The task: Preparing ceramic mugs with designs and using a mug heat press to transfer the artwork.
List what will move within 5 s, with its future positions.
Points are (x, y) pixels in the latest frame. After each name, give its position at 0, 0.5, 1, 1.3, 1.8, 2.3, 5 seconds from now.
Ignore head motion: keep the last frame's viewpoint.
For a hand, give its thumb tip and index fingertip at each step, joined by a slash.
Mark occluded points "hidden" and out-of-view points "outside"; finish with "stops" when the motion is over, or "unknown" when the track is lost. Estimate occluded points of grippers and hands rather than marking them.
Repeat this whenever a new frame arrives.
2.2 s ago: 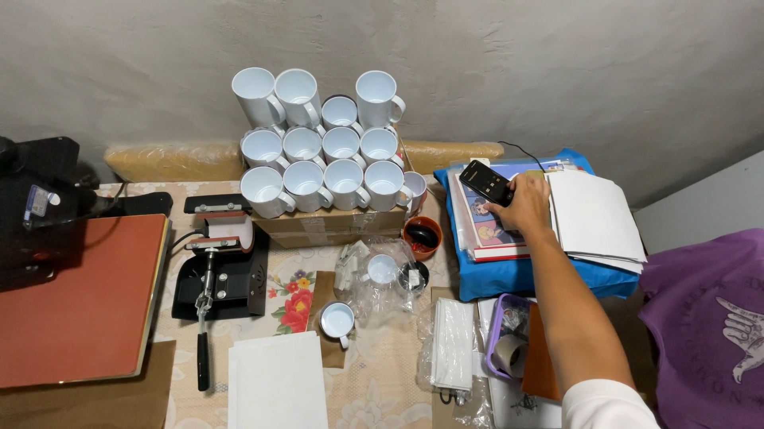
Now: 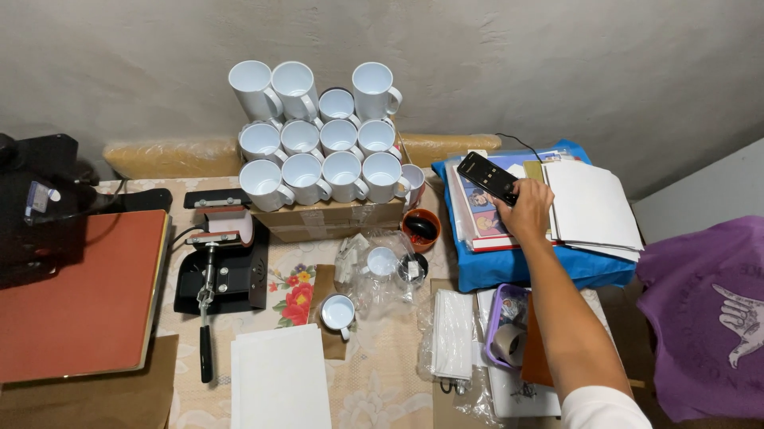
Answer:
brown teflon sheet: (95, 400) (95, 400) (95, 400) (95, 400) (89, 420) (117, 422) (96, 418)
right hand: (496, 201)/(516, 192) (385, 348)/(395, 351) outside outside (175, 422)/(184, 415) (207, 412)/(224, 402) unknown

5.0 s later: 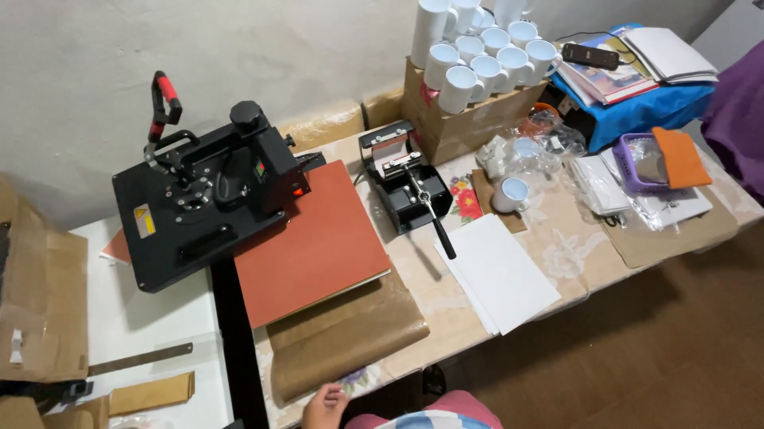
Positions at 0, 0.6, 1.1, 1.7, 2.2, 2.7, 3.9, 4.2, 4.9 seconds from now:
black swing-away heat press head: (197, 209) (202, 199) (201, 210) (259, 230) (296, 232) (300, 213) (294, 231) stops
left hand: (347, 391)/(341, 386) (230, 258)/(200, 237) (241, 246)/(223, 239) (339, 235)/(312, 212) (363, 202)/(341, 188) (300, 151)/(294, 136) (308, 267)/(303, 270) (313, 275)/(306, 261) (421, 355)/(417, 342)

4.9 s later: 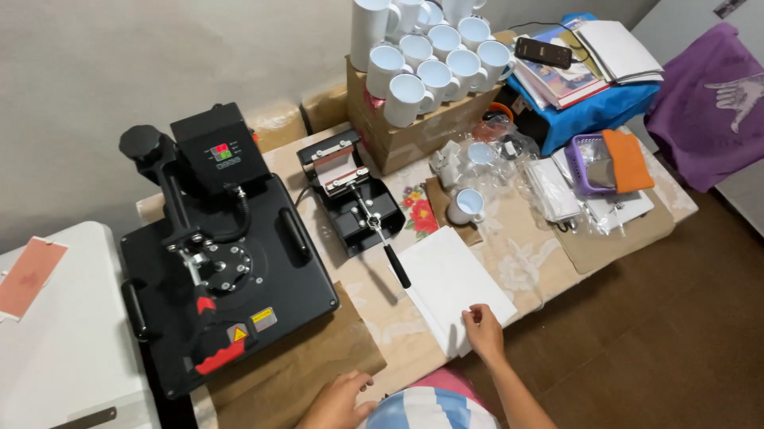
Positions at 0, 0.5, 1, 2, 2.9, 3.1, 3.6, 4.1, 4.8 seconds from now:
stack of white paper sheets: (451, 288) (452, 293) (453, 292) (499, 287) outside outside outside outside outside
left hand: (378, 402)/(373, 385) (424, 322)/(404, 324) (430, 303)/(405, 316) (467, 316)/(453, 303) outside outside outside outside outside
right hand: (464, 310)/(468, 310) (475, 284)/(484, 279) (465, 286)/(475, 286) (524, 302)/(508, 296) outside outside outside outside outside

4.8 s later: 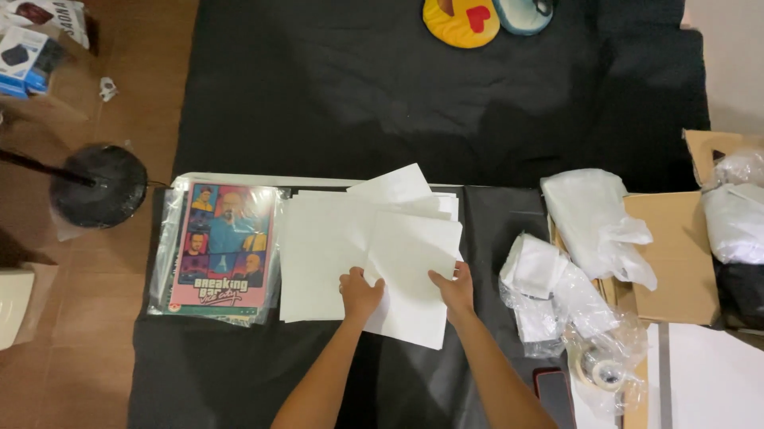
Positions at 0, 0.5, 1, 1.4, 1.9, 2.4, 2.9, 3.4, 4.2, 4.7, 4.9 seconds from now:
stack of white paper sheets: (409, 278) (416, 249) (421, 253) (423, 253) (437, 264) (465, 291) (490, 291) (495, 309) (490, 314) (459, 262) (413, 265)
loose pile of white paper sheets: (400, 197) (400, 197) (400, 197) (400, 197) (417, 248) (442, 285) (456, 274) (459, 288) (457, 291) (452, 252) (408, 255)
left hand: (382, 282)/(364, 275) (394, 274)/(373, 266) (392, 276)/(371, 266) (391, 276)/(370, 267) (402, 275)/(373, 262) (415, 300)/(407, 267) (427, 291)/(418, 262) (413, 278)/(423, 275) (388, 294)/(416, 282) (404, 267)/(398, 249) (363, 256)/(351, 241)
right hand: (428, 272)/(445, 263) (430, 246)/(449, 237) (436, 243)/(455, 246) (435, 249)/(452, 256) (444, 264)/(449, 256) (471, 305)/(488, 283) (479, 322)/(515, 276) (508, 301)/(522, 296) (548, 287)/(528, 284) (462, 274)/(480, 271) (429, 270)/(449, 258)

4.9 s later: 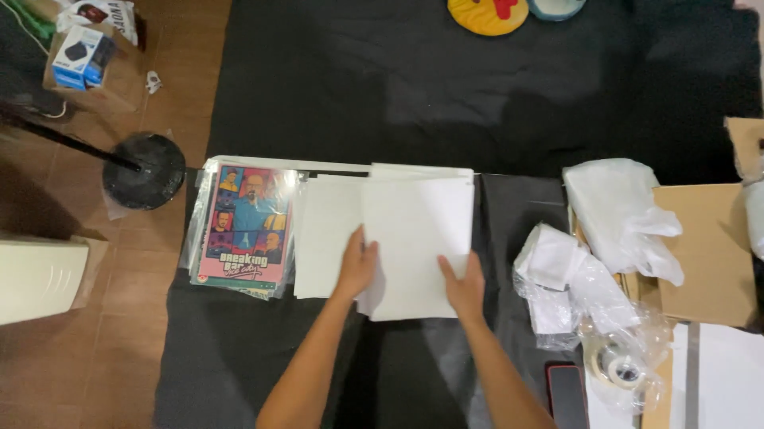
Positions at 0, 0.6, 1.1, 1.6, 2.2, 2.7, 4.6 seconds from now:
stack of white paper sheets: (418, 247) (338, 240) (336, 236) (354, 241) (371, 267) (371, 267) hidden
loose pile of white paper sheets: (419, 241) (344, 238) (338, 234) (352, 240) (371, 267) (371, 267) hidden
left hand: (374, 240)/(363, 225) (326, 257)/(301, 243) (324, 247)/(303, 232) (343, 295)/(348, 252) (479, 417)/(471, 379) (607, 406)/(598, 364) outside
right hand: (439, 257)/(461, 247) (374, 265)/(402, 247) (366, 248)/(391, 241) (391, 389)/(398, 378) outside outside outside

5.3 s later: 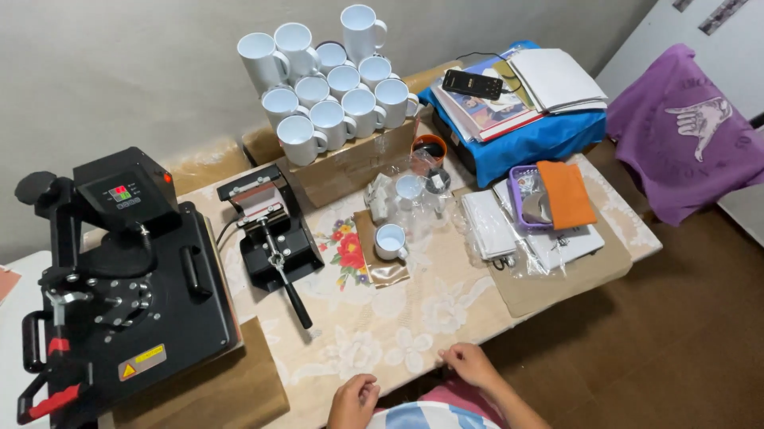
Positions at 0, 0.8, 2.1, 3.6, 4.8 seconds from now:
white ceramic mug: (389, 242) (384, 244) (384, 251) (404, 254) (398, 267)
left hand: (377, 386)/(377, 380) (366, 367)/(363, 365) (401, 283)/(359, 244) (411, 288)/(416, 248) (405, 302)/(395, 243)
right hand: (439, 351)/(454, 366) (391, 257)/(395, 254) (415, 270)/(412, 279) (434, 267)/(435, 265) (433, 272)/(430, 270)

